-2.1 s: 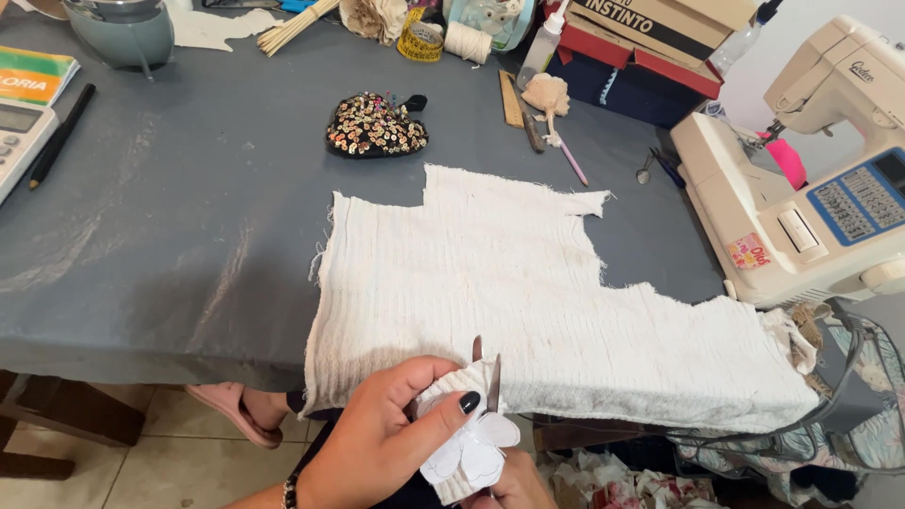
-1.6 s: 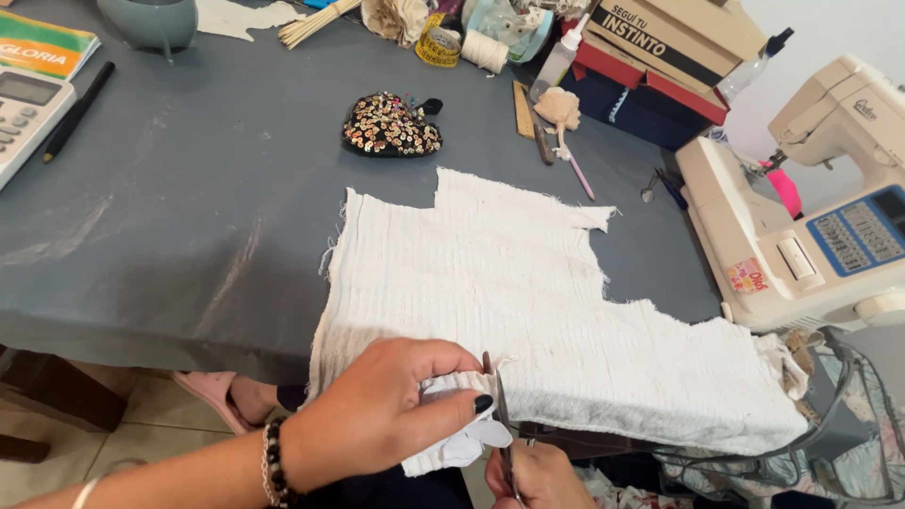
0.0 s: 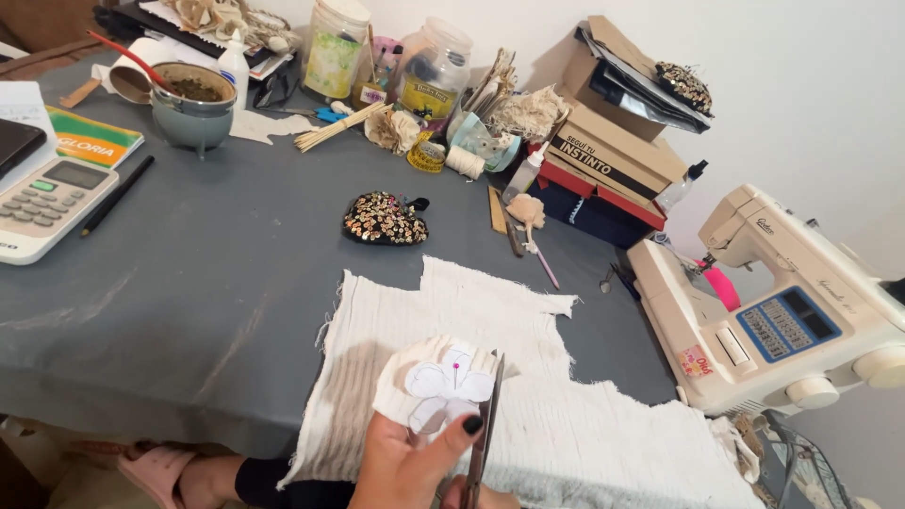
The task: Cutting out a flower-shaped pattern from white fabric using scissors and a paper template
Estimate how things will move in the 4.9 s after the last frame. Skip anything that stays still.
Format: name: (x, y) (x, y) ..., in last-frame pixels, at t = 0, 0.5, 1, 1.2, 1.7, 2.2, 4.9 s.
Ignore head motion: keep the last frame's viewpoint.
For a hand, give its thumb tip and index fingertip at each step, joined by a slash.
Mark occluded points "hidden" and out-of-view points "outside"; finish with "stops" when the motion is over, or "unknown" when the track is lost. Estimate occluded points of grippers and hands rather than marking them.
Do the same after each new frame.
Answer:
metal scissors: (481, 441) (485, 455) (483, 457) (484, 458) (485, 463) (491, 461) hidden
white fabric piece with pinned paper flower template: (444, 387) (441, 394) (439, 398) (438, 397) (436, 389) (436, 386) (450, 447)
left hand: (475, 416)/(455, 363) (468, 406)/(471, 379) (463, 416)/(469, 389) (462, 415)/(467, 388) (456, 408)/(469, 377) (445, 414)/(373, 390) (474, 430)/(469, 439)
right hand: (453, 479)/outside (457, 508)/outside (462, 508)/outside (465, 480)/outside outside outside unknown

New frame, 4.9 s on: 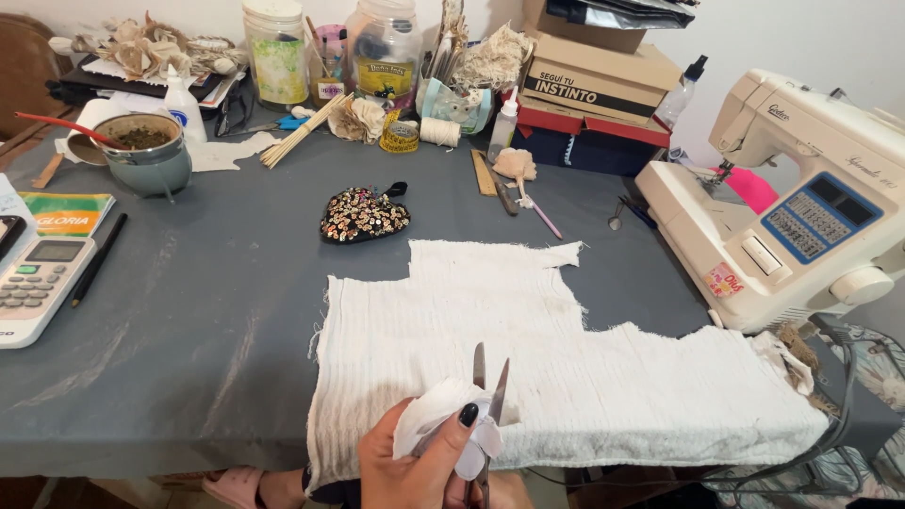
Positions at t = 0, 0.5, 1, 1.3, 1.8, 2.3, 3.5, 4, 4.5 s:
metal scissors: hidden hidden (495, 422) (499, 424) (520, 411) (488, 277) (461, 281) (492, 301) (532, 344)
white fabric piece with pinned paper flower template: (451, 428) (449, 430) (449, 430) (444, 428) (450, 394) (436, 245) (409, 256) (413, 263) (441, 291)
left hand: (471, 408)/(470, 416) (460, 409)/(450, 401) (459, 410)/(453, 407) (457, 404)/(454, 406) (464, 379)/(471, 360) (455, 227)/(459, 220) (423, 240)/(425, 237) (434, 253)/(433, 245) (467, 286)/(466, 276)

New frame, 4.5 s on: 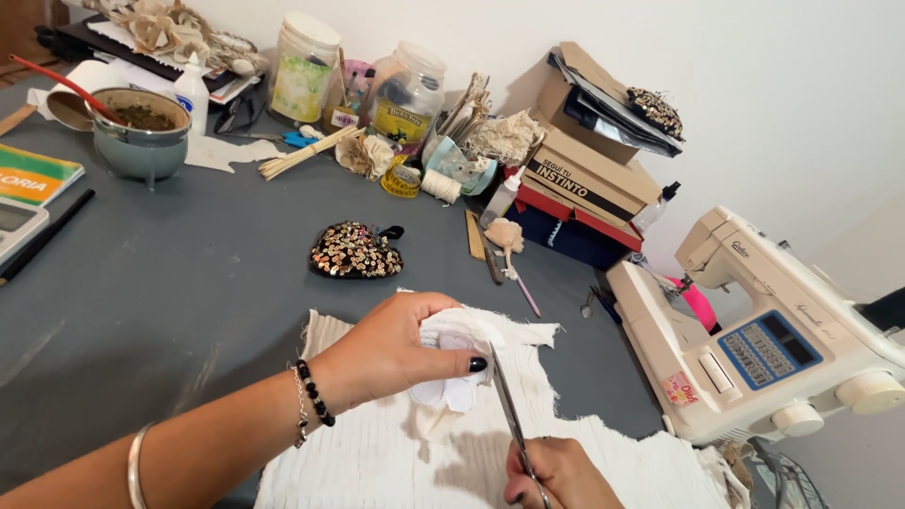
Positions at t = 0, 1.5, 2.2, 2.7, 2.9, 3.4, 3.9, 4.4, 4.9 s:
metal scissors: (515, 427) (515, 472) (511, 489) outside outside outside outside outside outside
white fabric piece with pinned paper flower template: (455, 361) (456, 406) (450, 422) (436, 446) (417, 464) outside outside stops
left hand: (485, 362)/(482, 349) (467, 399)/(488, 351) (471, 418)/(500, 377) (443, 452)/(457, 398) (416, 470)/(422, 419) outside outside outside outside
right hand: (512, 480)/(526, 490) outside outside outside outside outside outside outside outside

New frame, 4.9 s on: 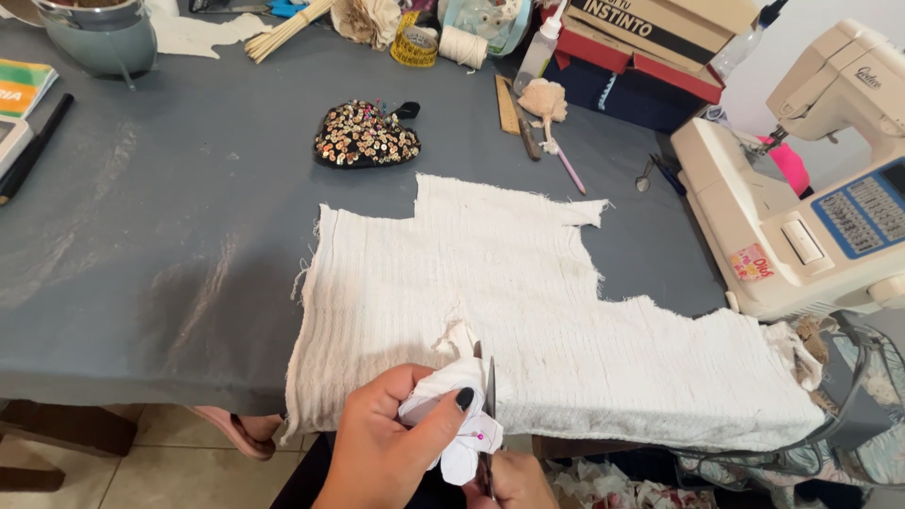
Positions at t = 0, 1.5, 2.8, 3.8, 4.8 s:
metal scissors: (489, 416) (530, 383) (502, 421) (523, 402) hidden
white fabric piece with pinned paper flower template: (455, 421) (459, 381) (453, 352) (455, 353) (464, 361)
left hand: (459, 397)/(457, 407) (489, 383)/(485, 375) (468, 362)/(460, 327) (460, 379)/(461, 358) (448, 385)/(408, 358)
right hand: (471, 485)/(478, 497) (530, 459)/(543, 458) (492, 460)/(488, 465) (516, 456)/(516, 463) unknown

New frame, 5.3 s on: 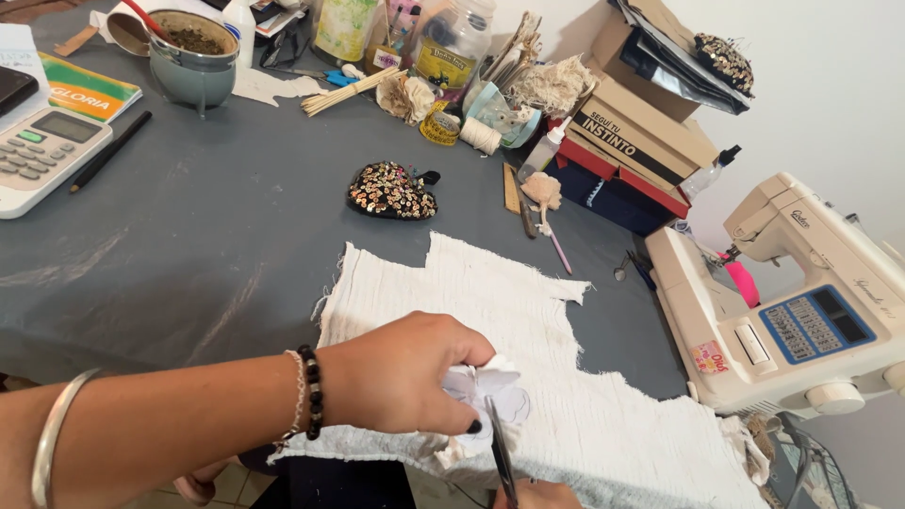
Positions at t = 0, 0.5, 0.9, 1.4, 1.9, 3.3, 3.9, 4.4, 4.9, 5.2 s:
metal scissors: hidden (484, 469) (485, 475) (498, 475) (494, 484) (481, 443) (504, 439) (524, 429) stops
white fabric piece with pinned paper flower template: (481, 396) (461, 407) (459, 428) (470, 458) (470, 461) (474, 450) (488, 433) (502, 416) (490, 409) (481, 396)
left hand: (466, 418)/(437, 387) (473, 397)/(468, 403) (480, 416)/(475, 405) (483, 431)/(483, 429) (485, 430)/(482, 429) (486, 417)/(479, 424) (502, 410)/(501, 414) (525, 396)/(519, 402) (512, 395)/(505, 389) (508, 386)/(500, 390)

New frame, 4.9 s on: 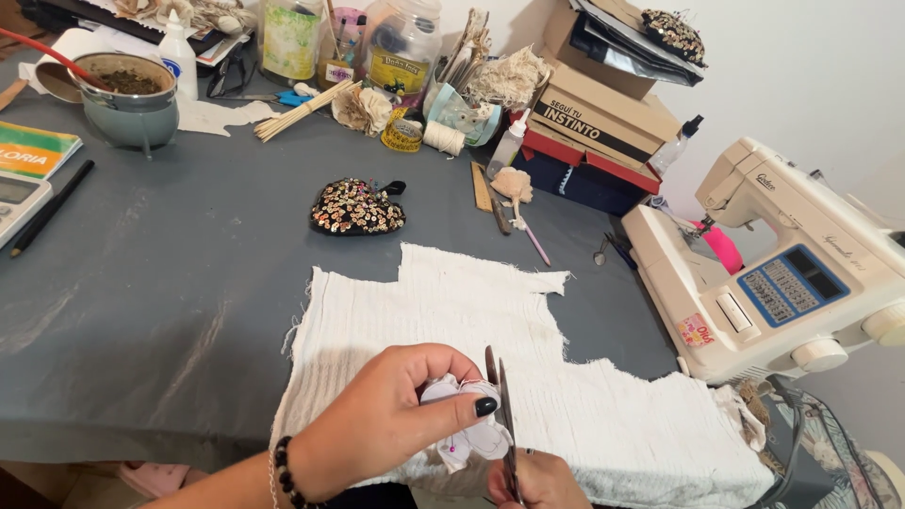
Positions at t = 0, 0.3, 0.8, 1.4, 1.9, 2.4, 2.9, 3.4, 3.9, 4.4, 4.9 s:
metal scissors: (506, 430) (504, 428) (506, 425) (556, 385) (608, 467) (550, 324) (499, 246) (480, 259) (495, 244) (513, 247) (509, 250)
white fabric piece with pinned paper flower template: (465, 420) (455, 408) (459, 399) (452, 402) outside (447, 376) (438, 290) (428, 289) (428, 280) (447, 286) (408, 331)
left hand: (486, 402)/(480, 396) (480, 394)/(474, 398) (482, 393)/(474, 389) (476, 392)/(474, 387) outside/(503, 481) (434, 355)/(440, 333) (443, 272)/(443, 278) (424, 287)/(429, 273) (409, 280)/(424, 278) (441, 285)/(440, 289) (403, 325)/(408, 311)
right hand: (488, 493)/(505, 501) (505, 495)/(509, 492) (505, 485)/(509, 491) (543, 449)/(504, 435) (505, 505)/(497, 499) (478, 361)/(478, 344) (455, 285)/(457, 282) (440, 300)/(446, 290) (460, 276)/(459, 283) (475, 264)/(472, 282) (472, 272)/(471, 282)

